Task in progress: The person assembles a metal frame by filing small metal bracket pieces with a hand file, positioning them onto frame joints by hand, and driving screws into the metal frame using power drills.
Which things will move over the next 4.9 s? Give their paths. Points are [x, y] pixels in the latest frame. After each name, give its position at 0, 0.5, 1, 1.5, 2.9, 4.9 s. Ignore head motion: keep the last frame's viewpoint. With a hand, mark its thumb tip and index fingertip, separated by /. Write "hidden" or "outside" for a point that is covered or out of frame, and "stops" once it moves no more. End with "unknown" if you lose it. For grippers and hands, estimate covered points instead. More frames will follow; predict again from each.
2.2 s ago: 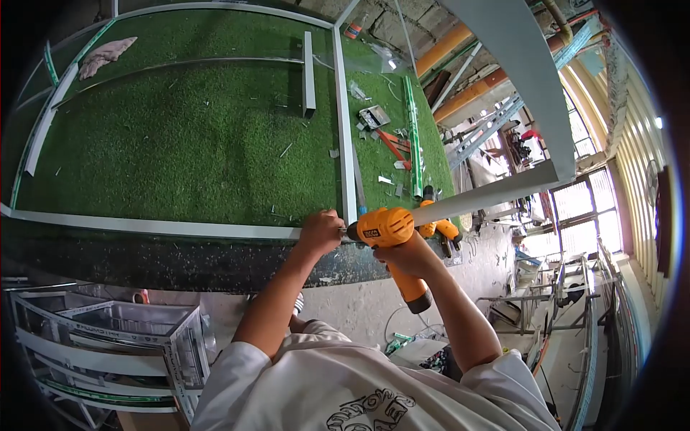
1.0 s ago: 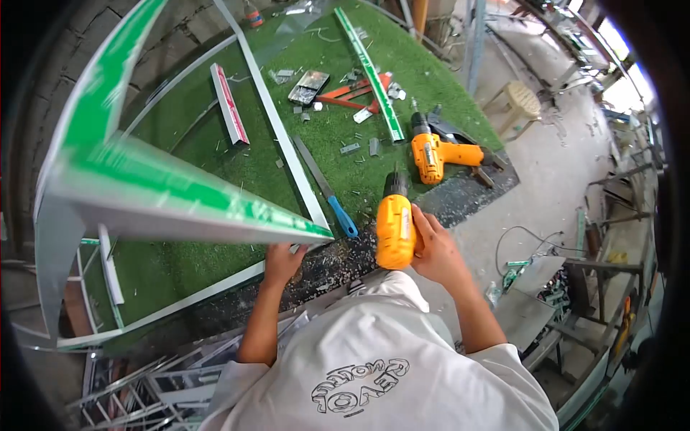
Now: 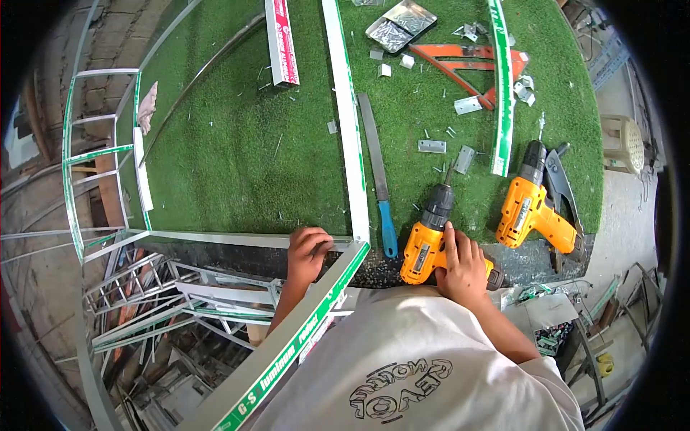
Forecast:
orange cordless drill with driver bit: [526, 210] [523, 210] [515, 377] [329, 329] [312, 299] [327, 284]
right hand: [445, 268]/[451, 223] [535, 237]/[552, 197] [476, 380]/[502, 366] [308, 348]/[314, 330] [301, 324]/[299, 301] [318, 318]/[326, 290]

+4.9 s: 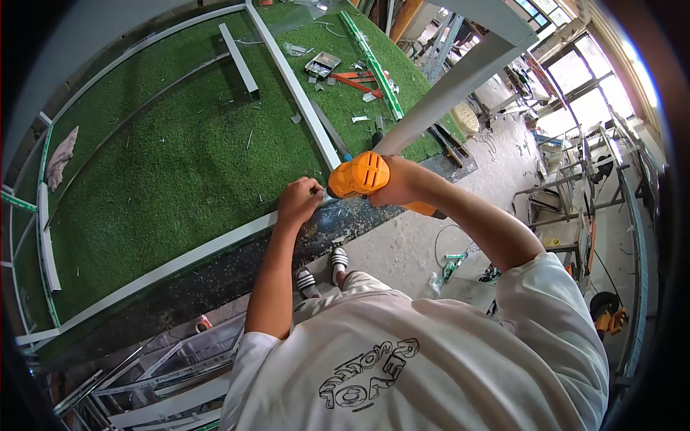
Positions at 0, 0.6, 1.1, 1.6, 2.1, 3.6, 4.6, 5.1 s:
orange cordless drill with thin bit: [377, 140] [377, 140] [377, 140] [420, 147] [500, 143] [379, 183] [381, 158] [367, 151]
orange cordless drill with driver bit: [360, 177] [496, 208] [436, 149] stops
left hand: [320, 193]/[317, 192] [323, 193]/[321, 189] [323, 192]/[320, 190] [361, 104]/[357, 100] [365, 111]/[364, 106] [330, 193]/[334, 190] [324, 191]/[321, 189] [323, 191]/[320, 189]
right hand: [372, 203]/[363, 180] [490, 240]/[490, 206] [446, 161]/[449, 133] [404, 178]/[399, 149] [467, 189]/[458, 172] [382, 215]/[380, 191] [377, 208]/[374, 188] [371, 201]/[367, 183]

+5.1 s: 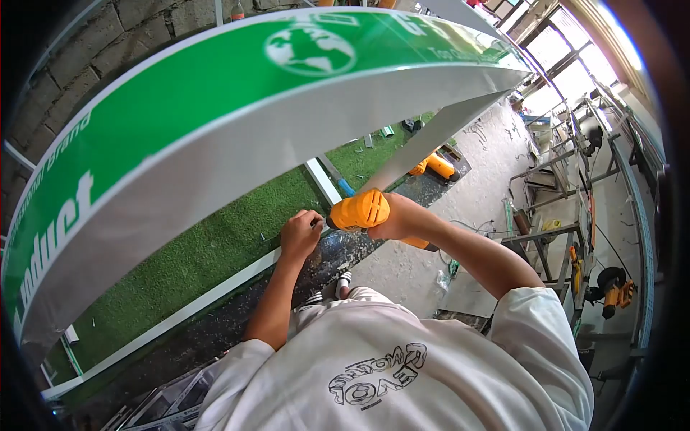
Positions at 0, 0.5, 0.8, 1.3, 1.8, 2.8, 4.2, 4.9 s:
orange cordless drill with thin bit: [362, 211] [361, 211] [368, 223] [433, 212] [429, 174] [426, 142] [373, 216] [370, 214]
left hand: [322, 223]/[319, 221] [321, 222]/[319, 221] [322, 225]/[326, 215] [335, 229]/[331, 214] [325, 235]/[319, 221] stops
right hand: [370, 234]/[365, 215] [371, 233]/[365, 213] [377, 243]/[375, 224] [435, 225]/[431, 206] [435, 172]/[422, 157] [431, 150]/[419, 132] [372, 235]/[364, 216] [367, 235]/[361, 213]

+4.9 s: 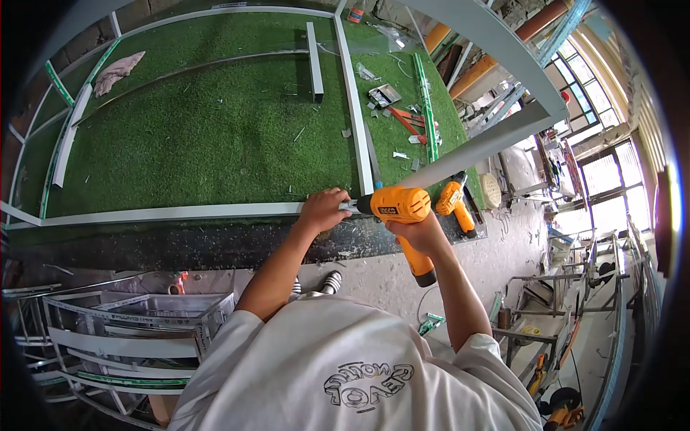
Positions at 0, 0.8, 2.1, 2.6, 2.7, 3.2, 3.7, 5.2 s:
orange cordless drill with thin bit: [400, 207] [389, 194] [385, 195] [438, 248] [456, 239] [408, 209] stops
large aluminum box frame with green film: [354, 102] [354, 102] [354, 102] [354, 102] [354, 102] [375, 88] [385, 93] [248, 284]
left hand: [350, 215]/[346, 200] [347, 204]/[345, 201] [349, 208]/[349, 200] [358, 215]/[349, 201] [361, 217]/[351, 202] [414, 185]/[404, 180] [407, 227]/[401, 238] outside
right hand: [388, 225]/[391, 206] [381, 218]/[382, 197] [383, 222]/[382, 200] [430, 266]/[432, 247] [447, 258]/[446, 239] [419, 221]/[419, 192] [424, 199]/[425, 175] [291, 298]/[274, 296]

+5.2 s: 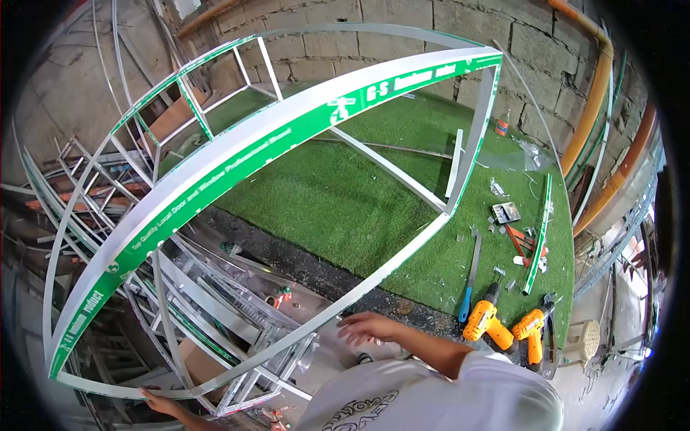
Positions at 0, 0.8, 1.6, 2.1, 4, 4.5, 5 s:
large aluminum box frame with green film: [329, 314] [381, 275] [383, 234] [379, 226] hidden hidden hidden
long metal rod with aluminum end bars: [383, 147] [398, 145] [365, 144] [479, 159] hidden hidden hidden
left hand: [139, 389]/[141, 387] [391, 284]/[374, 272] [405, 233]/[381, 235] [407, 231]/[384, 230] unknown
right hand: [347, 330]/[339, 326] [465, 165]/[463, 165] [446, 158]/[451, 158] [545, 201]/[554, 202] unknown

